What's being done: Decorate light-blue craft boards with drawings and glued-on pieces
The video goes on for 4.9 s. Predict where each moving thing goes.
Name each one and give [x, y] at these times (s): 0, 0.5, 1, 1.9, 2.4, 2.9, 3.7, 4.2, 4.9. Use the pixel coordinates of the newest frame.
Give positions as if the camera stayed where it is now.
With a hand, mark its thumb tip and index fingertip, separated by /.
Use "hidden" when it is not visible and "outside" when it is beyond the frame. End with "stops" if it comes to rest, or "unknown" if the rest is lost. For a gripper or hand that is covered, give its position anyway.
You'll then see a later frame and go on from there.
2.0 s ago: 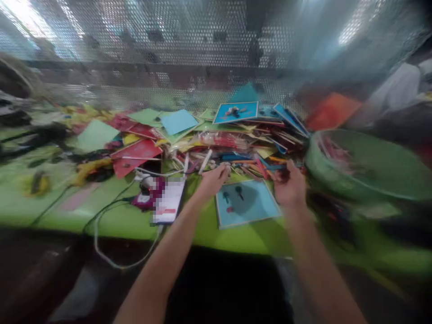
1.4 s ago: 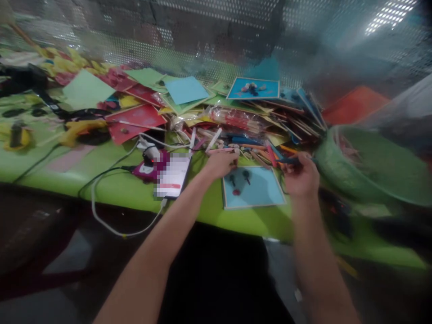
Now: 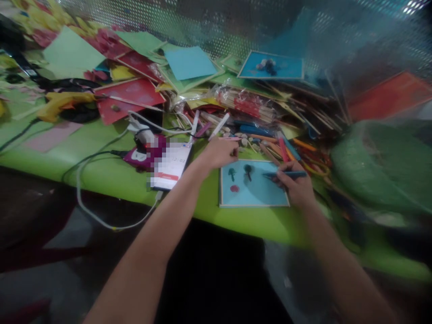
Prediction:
blue marker pen: [286, 175] [286, 175] [286, 174] [287, 173] [288, 174] [290, 171] [301, 172] [289, 176] [286, 176]
right hand: [274, 171]/[280, 171] [273, 172]/[280, 174] [274, 172]/[280, 173] [276, 171]/[281, 173] [279, 172]/[283, 174] [279, 168]/[284, 170] [290, 168]/[289, 167] [277, 173]/[280, 174] [274, 173]/[277, 174]

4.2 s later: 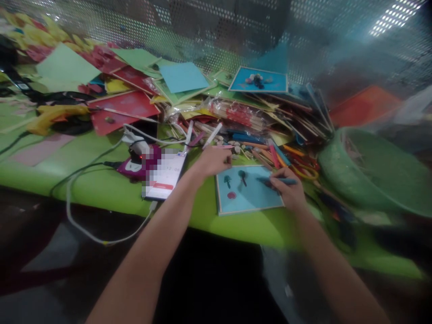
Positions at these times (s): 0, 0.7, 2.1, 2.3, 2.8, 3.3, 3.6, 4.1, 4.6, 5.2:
right hand: [269, 179]/[272, 179] [266, 179]/[270, 180] [276, 180]/[279, 184] [277, 180]/[280, 183] [276, 176]/[279, 178] [276, 178]/[279, 180] [277, 180]/[280, 183] [280, 181]/[281, 184] [275, 182]/[278, 186] [277, 187]/[280, 190]

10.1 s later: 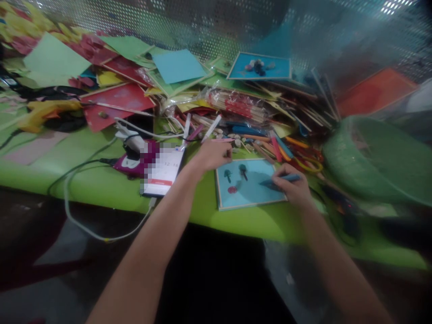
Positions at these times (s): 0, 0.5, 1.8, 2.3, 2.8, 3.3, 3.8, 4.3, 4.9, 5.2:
blue marker pen: [283, 179] [287, 180] [289, 178] [290, 176] [289, 178] [288, 180] [304, 172] [304, 165] [288, 151] [276, 157]
left hand: [229, 159]/[228, 160] [229, 159]/[229, 160] [229, 159]/[228, 160] [229, 159]/[228, 160] [228, 159]/[229, 160] [229, 159]/[228, 160] [233, 150]/[232, 149] [237, 146]/[241, 145] [237, 156]/[246, 156] [239, 156]/[247, 156]
right hand: [273, 178]/[277, 181] [278, 179]/[282, 183] [280, 177]/[285, 182] [283, 173]/[286, 177] [280, 176]/[284, 181] [280, 179]/[283, 183] [296, 167]/[298, 172] [300, 163]/[297, 160] [283, 144]/[285, 149] [274, 153]/[275, 155]

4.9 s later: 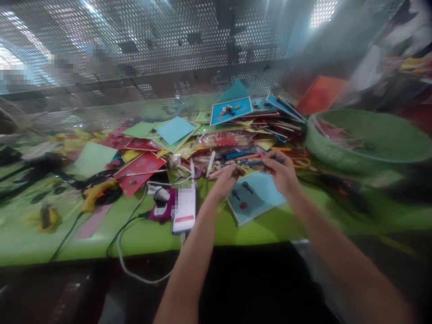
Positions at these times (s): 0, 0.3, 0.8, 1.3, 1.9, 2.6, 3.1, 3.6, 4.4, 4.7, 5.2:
blue marker pen: [269, 162] [264, 169] [253, 175] [250, 173] [222, 160] hidden hidden [221, 162] stops
red marker pen: [261, 155] [261, 155] [261, 155] [261, 155] [263, 158] [261, 162] [263, 168] [269, 172] [279, 178] stops
left hand: [237, 177]/[243, 175] [239, 176]/[245, 174] [241, 179]/[249, 175] [242, 177]/[246, 171] [218, 168]/[220, 159] [249, 172]/[250, 166] [259, 173]/[255, 172] [245, 172]/[244, 175] [238, 178]/[240, 177] stops
right hand: [262, 159]/[267, 161] [260, 166]/[264, 167] [256, 167]/[256, 174] [258, 162]/[254, 171] [268, 160]/[270, 159] [256, 167]/[257, 166] [259, 159]/[257, 167] unknown

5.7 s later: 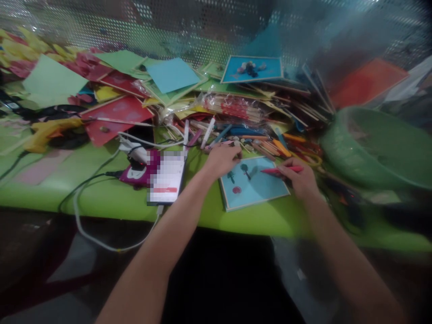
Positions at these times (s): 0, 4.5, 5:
red marker pen: [282, 169] [280, 158] [261, 137]
left hand: [237, 159]/[239, 159] [219, 144]/[218, 145] [234, 138]/[232, 140]
right hand: [276, 167]/[280, 170] [280, 163]/[280, 159] [263, 140]/[261, 133]

